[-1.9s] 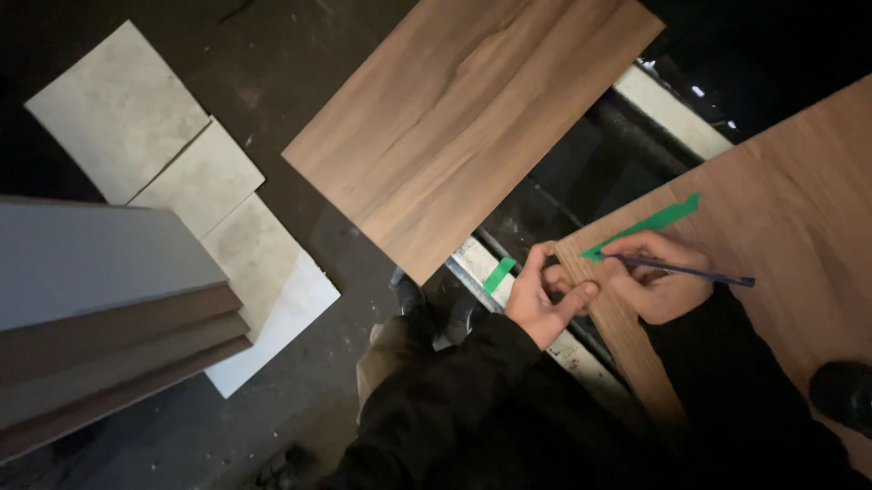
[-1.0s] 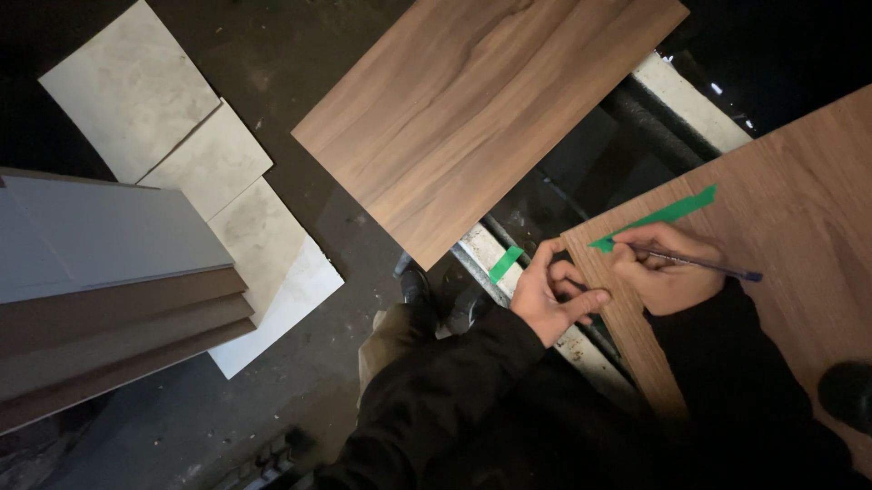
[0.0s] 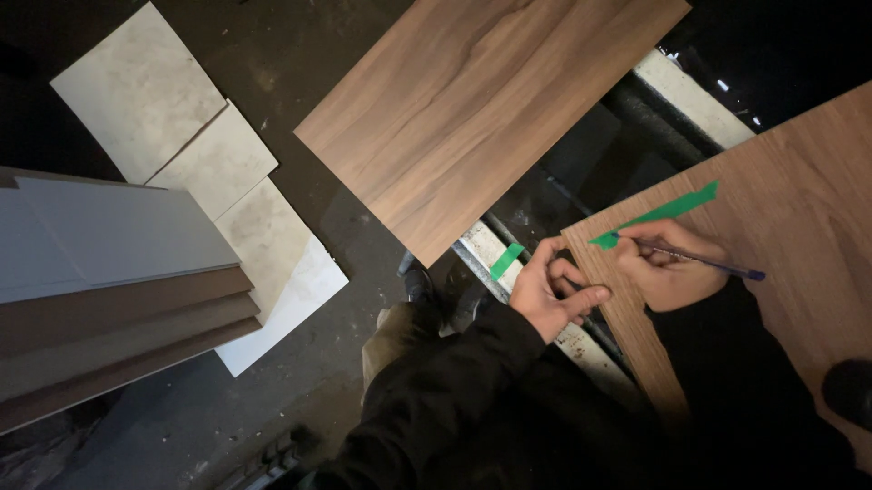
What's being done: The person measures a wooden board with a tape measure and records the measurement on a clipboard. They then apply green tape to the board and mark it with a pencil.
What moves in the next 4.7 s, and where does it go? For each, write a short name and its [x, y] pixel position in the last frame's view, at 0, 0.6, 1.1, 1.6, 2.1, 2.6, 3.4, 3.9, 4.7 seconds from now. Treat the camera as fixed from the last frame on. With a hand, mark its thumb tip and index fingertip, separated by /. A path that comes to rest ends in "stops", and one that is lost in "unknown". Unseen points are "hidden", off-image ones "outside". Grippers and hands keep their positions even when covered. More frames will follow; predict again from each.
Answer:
blue ballpoint pen: [688, 256] [690, 258] [688, 255] [688, 253] [687, 250] [686, 248] [678, 260] [674, 256] [666, 252]
left hand: [605, 293]/[583, 245] [604, 294]/[581, 246] [603, 295]/[579, 246] [599, 291]/[575, 244] [595, 292]/[574, 244] [592, 292]/[569, 242] [588, 291]/[567, 244] [589, 289]/[568, 242] [583, 289]/[559, 240]
right hand: [622, 243]/[626, 237] [625, 243]/[629, 238] [625, 243]/[628, 236] [625, 239]/[629, 232] [623, 238]/[627, 232] [624, 234]/[628, 227] [615, 248]/[619, 241] [609, 245]/[613, 238] [603, 245]/[608, 238]

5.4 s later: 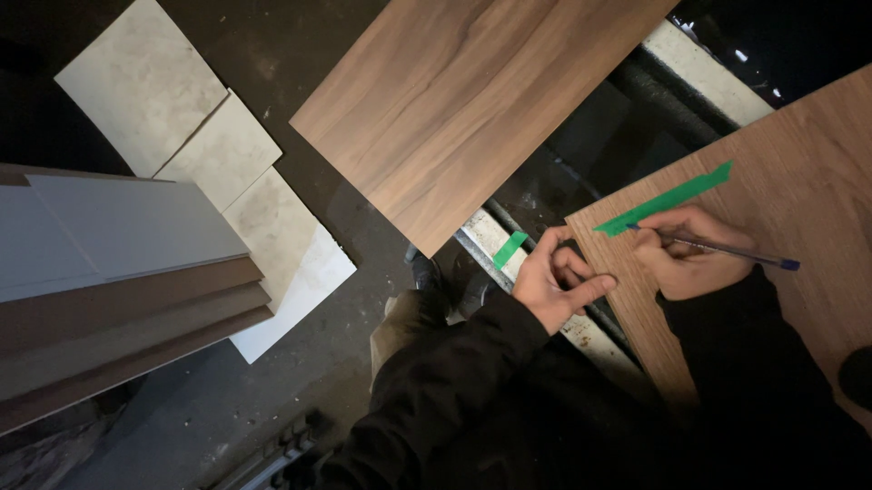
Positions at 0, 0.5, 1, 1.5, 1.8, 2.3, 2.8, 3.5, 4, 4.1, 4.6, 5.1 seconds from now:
blue ballpoint pen: [713, 245] [719, 242] [717, 237] [717, 239] [710, 235] [716, 235] [719, 239] [742, 242] [749, 247] [752, 249] [805, 242] outside
left hand: [610, 283]/[589, 232] [608, 281]/[588, 232] [607, 278]/[585, 228] [605, 279]/[583, 231] [605, 278]/[583, 230] [605, 280]/[582, 232] [604, 284]/[583, 237] [608, 289]/[588, 240] [611, 291]/[593, 243] [612, 291]/[595, 242] [628, 298]/[611, 254] [641, 277]/[633, 261]
right hand: [642, 237]/[647, 230] [647, 232]/[651, 224] [648, 228]/[650, 222] [644, 230]/[644, 225] [646, 226]/[649, 218] [648, 228]/[651, 221] [652, 229]/[657, 222] [667, 228]/[676, 227] [679, 233]/[684, 229] [679, 234]/[685, 229] [729, 223]/[726, 226] [834, 290]/[840, 303]

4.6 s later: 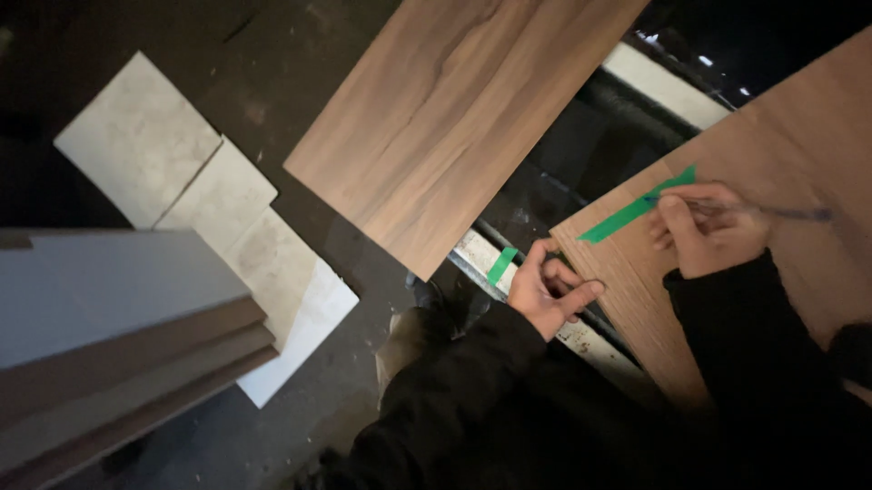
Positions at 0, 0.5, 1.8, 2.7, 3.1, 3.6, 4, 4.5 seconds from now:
blue ballpoint pen: [738, 207] [820, 208] outside stops
black tape measure: [852, 354] [852, 354] [852, 354] outside [790, 255] [689, 309] [749, 278] [790, 264]
left hand: [599, 286]/[575, 249] [608, 265]/[598, 253] [679, 137]/[709, 92] outside [809, 259]/[800, 229] outside outside outside
right hand: [670, 202]/[668, 205] [774, 245]/[782, 255] [597, 465]/[607, 483] [673, 299]/[734, 313] [702, 236]/[797, 258] [647, 286]/[699, 293] [694, 251]/[750, 268] [719, 237]/[771, 258]

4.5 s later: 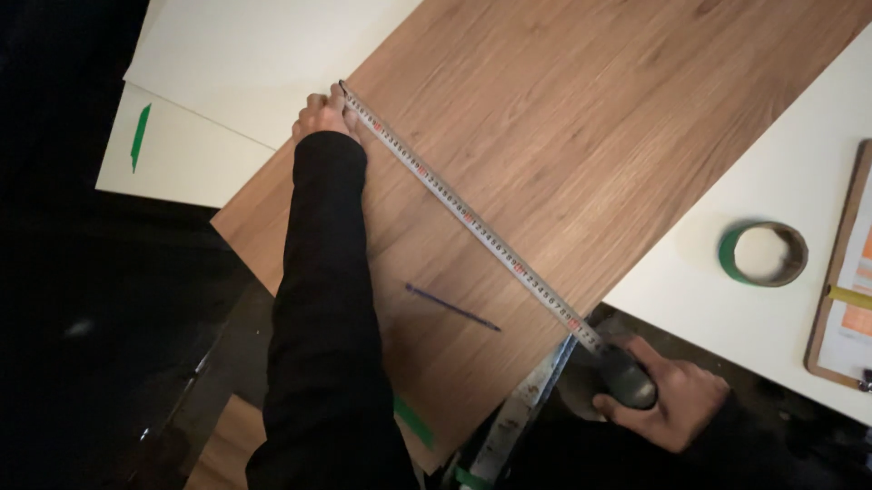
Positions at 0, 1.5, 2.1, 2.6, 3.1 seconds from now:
black tape measure: [627, 377] [625, 257] [534, 367] stops
left hand: [349, 114]/[338, 87] [445, 247]/[399, 189] outside outside [613, 472]/[609, 442]
right hand: [594, 405]/[610, 336] [594, 275]/[641, 205] outside/[674, 480] outside unknown

